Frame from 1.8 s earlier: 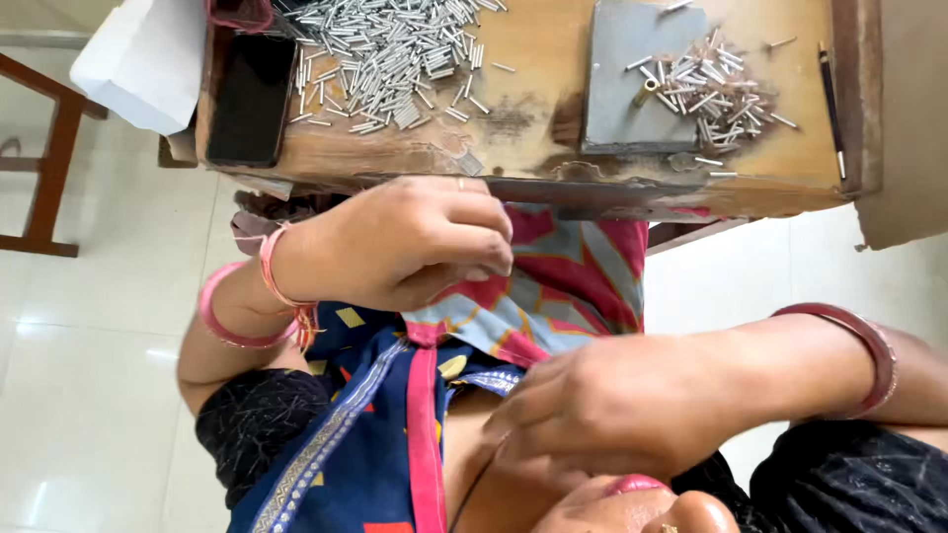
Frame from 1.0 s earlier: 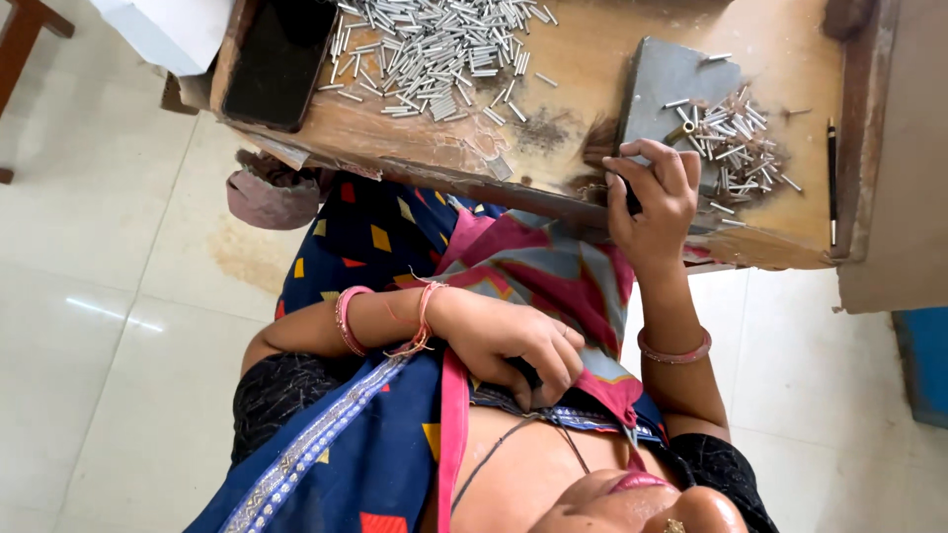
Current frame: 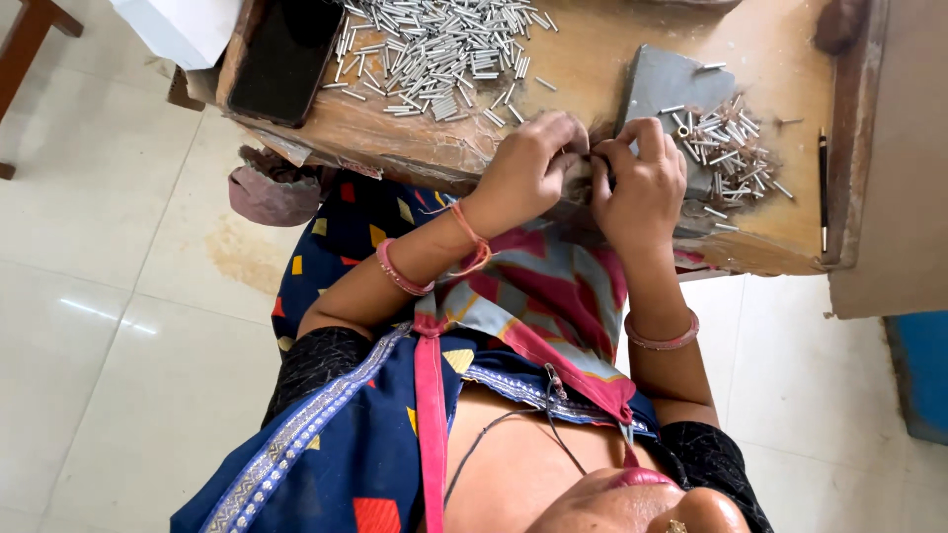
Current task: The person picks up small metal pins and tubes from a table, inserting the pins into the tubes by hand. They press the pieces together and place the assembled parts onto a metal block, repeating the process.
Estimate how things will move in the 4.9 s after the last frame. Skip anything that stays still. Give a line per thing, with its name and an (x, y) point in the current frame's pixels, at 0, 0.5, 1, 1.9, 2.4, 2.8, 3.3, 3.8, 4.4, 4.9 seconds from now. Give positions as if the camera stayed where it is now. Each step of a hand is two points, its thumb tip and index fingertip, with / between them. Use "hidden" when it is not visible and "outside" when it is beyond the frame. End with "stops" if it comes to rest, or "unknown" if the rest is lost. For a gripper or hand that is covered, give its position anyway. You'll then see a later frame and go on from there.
small silver metal tube: (545, 83) (545, 83) (545, 83) (545, 83) (545, 83) hidden hidden hidden (666, 201) (622, 234)
left hand: (573, 167)/(582, 154) (582, 155)/(584, 142) (591, 145)/(599, 135) (623, 215)/(630, 210) (622, 210)/(620, 204) (544, 101)/(562, 70) (599, 171)/(611, 167) (625, 231)/(637, 206) (656, 204)/(659, 194) (617, 246)/(606, 237)
right hand: (595, 163)/(598, 153) (602, 156)/(609, 147) (591, 210)/(596, 200) (638, 219)/(634, 209) (624, 218)/(640, 204) (631, 193)/(635, 190) (631, 192)/(633, 190) (648, 221)/(643, 213) (697, 215)/(696, 211) (643, 248)/(646, 246)

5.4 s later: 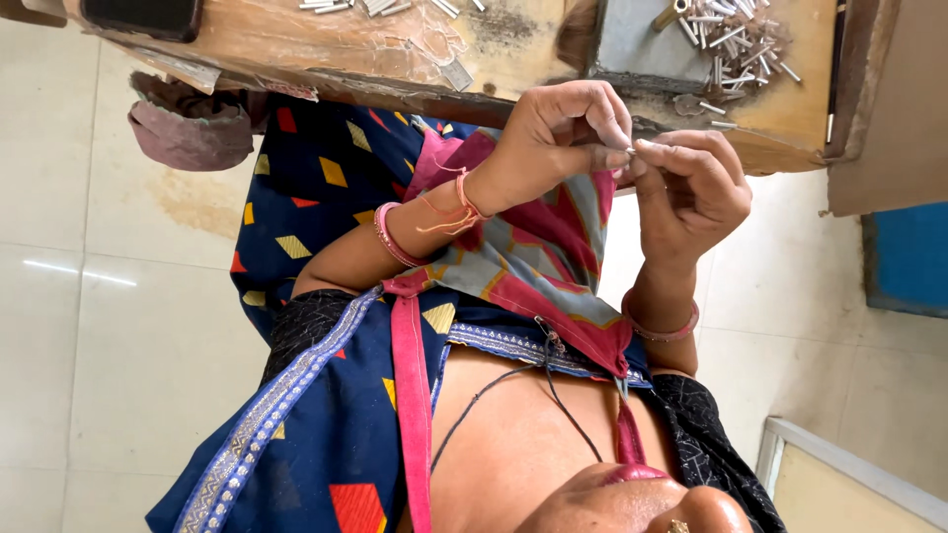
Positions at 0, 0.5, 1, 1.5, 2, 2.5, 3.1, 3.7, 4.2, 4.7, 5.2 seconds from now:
small silver metal tube: (630, 150) (636, 166) (631, 170) (634, 169) (643, 172) hidden hidden hidden hidden hidden hidden
left hand: (621, 163)/(613, 150) (624, 160)/(618, 155) (628, 167)/(615, 158) (633, 169)/(606, 164) (636, 168)/(612, 167) (638, 187)/(604, 170) (576, 64)/(587, 7) outside (578, 44)/(572, 27) (628, 111)/(652, 89) (628, 112)/(638, 96)
right hand: (634, 147)/(647, 141) (628, 172)/(661, 142) (638, 160)/(652, 162) (631, 164)/(647, 172) (640, 165)/(656, 164) (639, 180)/(650, 172) (732, 44)/(742, 44) (592, 42)/(589, 26) (598, 41)/(599, 30) (652, 105)/(650, 100) (644, 107)/(659, 113)

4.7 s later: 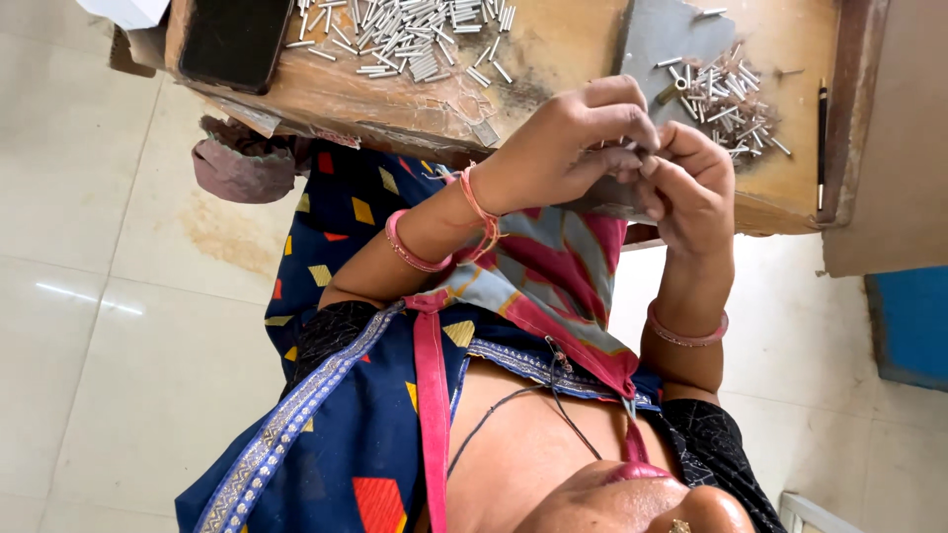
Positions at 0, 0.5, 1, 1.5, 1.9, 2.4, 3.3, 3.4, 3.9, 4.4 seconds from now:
small silver metal tube: hidden hidden (576, 86) (643, 132) hidden hidden hidden hidden (685, 124) (629, 121)
left hand: (630, 157)/(650, 138) (630, 157)/(638, 143) (558, 73)/(553, 72) (637, 139)/(630, 142) (677, 91)/(695, 50) (666, 97)/(662, 75) (674, 91)/(674, 66) (673, 102)/(688, 47) (646, 128)/(668, 105) (614, 135)/(624, 110)
right hand: (651, 154)/(649, 150) (643, 154)/(656, 159) (591, 128)/(597, 119) (642, 151)/(648, 138) (712, 80)/(712, 85) (692, 78)/(690, 74) (707, 62)/(712, 70) (732, 68)/(732, 77) (699, 131)/(709, 124) (663, 134)/(671, 131)

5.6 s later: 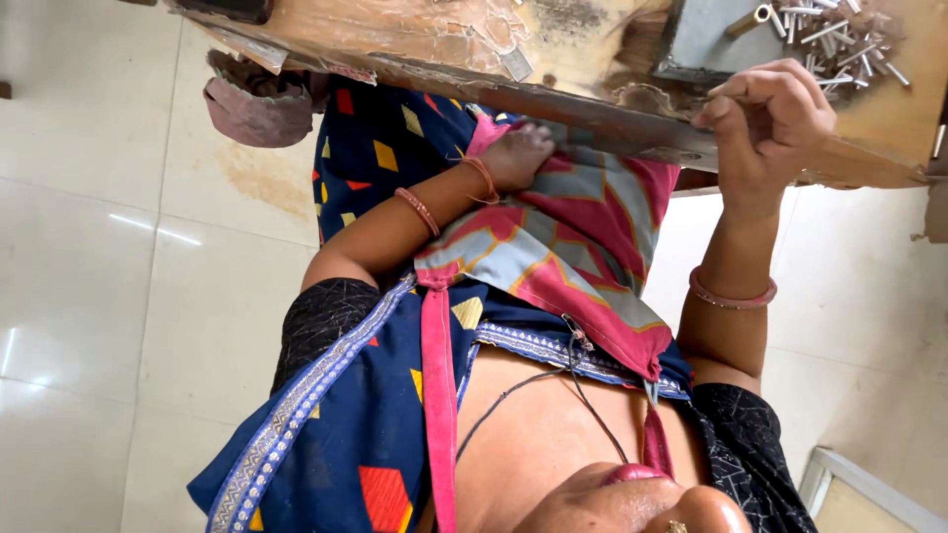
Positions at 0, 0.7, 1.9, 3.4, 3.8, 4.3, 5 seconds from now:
small silver metal tube: hidden hidden hidden (688, 124) (690, 129) (683, 126) (648, 59)
left hand: (540, 168)/(548, 159) (551, 79)/(586, 64) (667, 151)/(682, 124) (672, 127)/(663, 119) (671, 126)/(666, 126) (669, 129)/(662, 120) (632, 69)/(621, 60)
right hand: (719, 89)/(735, 95) (710, 80)/(722, 88) (678, 151)/(681, 127) (703, 123)/(711, 110) (701, 131)/(713, 116) (692, 128)/(712, 111) (688, 113)/(691, 105)

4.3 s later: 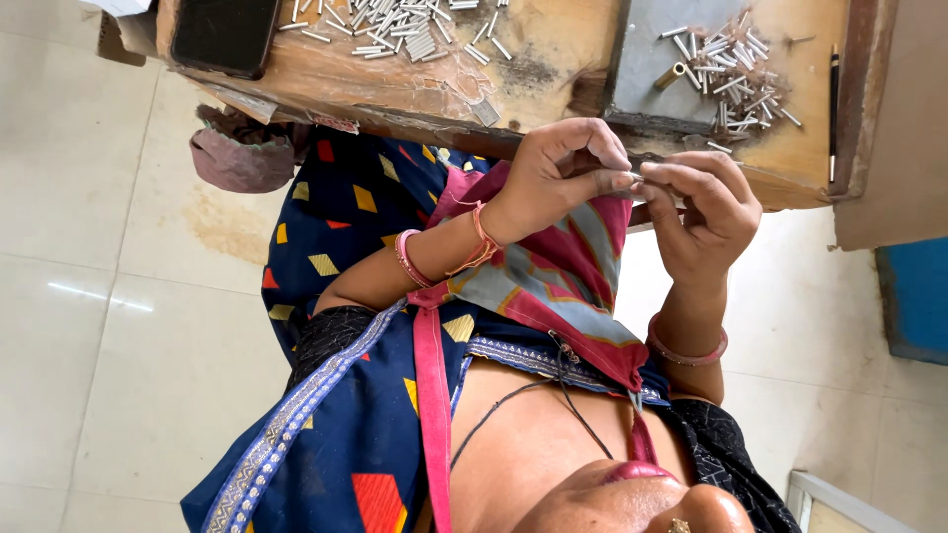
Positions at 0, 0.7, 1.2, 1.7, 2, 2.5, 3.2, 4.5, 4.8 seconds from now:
small silver metal tube: (635, 176) (600, 123) (655, 73) (729, 4) stops
small silver metal tube: (501, 47) (501, 47) (501, 47) (501, 47) (501, 47) hidden hidden (662, 184) (661, 188)
left hand: (623, 180)/(617, 172) (588, 131)/(578, 124) (596, 101)/(605, 94) (606, 93)/(626, 79) (462, 53)/(465, 36) (582, 95)/(592, 82) (637, 181)/(658, 158) (645, 188)/(635, 179) (642, 190)/(634, 183)
right hand: (643, 178)/(657, 164) (638, 166)/(640, 160) (653, 152)/(654, 149) (652, 138)/(655, 133) (653, 133)/(654, 129) (653, 136)/(650, 134) (661, 176)/(657, 166) (671, 184)/(677, 184) (663, 186)/(672, 187)

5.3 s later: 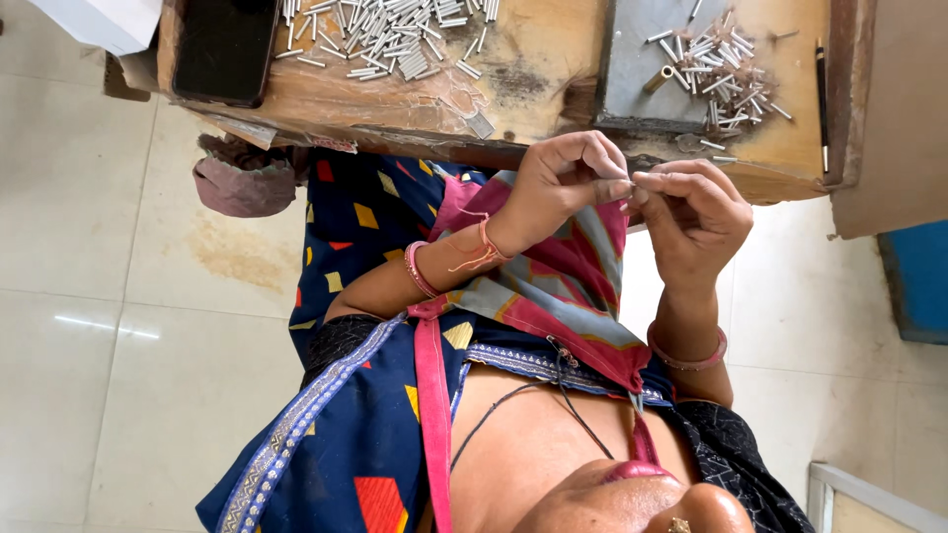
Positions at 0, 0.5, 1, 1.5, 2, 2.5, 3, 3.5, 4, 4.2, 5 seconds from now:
small silver metal tube: (630, 182) (634, 190) (633, 195) (631, 200) (624, 201) (626, 201) (626, 197) (620, 190) (619, 186) (618, 184) (698, 153)
left hand: (621, 190)/(610, 183) (624, 186)/(618, 190) (629, 196)/(618, 194) (626, 204)/(614, 202) (624, 204)/(605, 203) (622, 199)/(609, 204) (627, 196)/(603, 203) (624, 195)/(604, 194) (604, 173)/(590, 184) (612, 185)/(594, 192) (619, 469)/(645, 438)
right hand: (634, 186)/(644, 178) (632, 189)/(648, 172) (635, 197)/(647, 188) (632, 199)/(649, 194) (623, 205)/(638, 200) (627, 203)/(642, 198) (627, 197)/(641, 196) (624, 191)/(632, 190) (609, 188)/(618, 176) (618, 190)/(628, 187) (730, 149)/(723, 150)

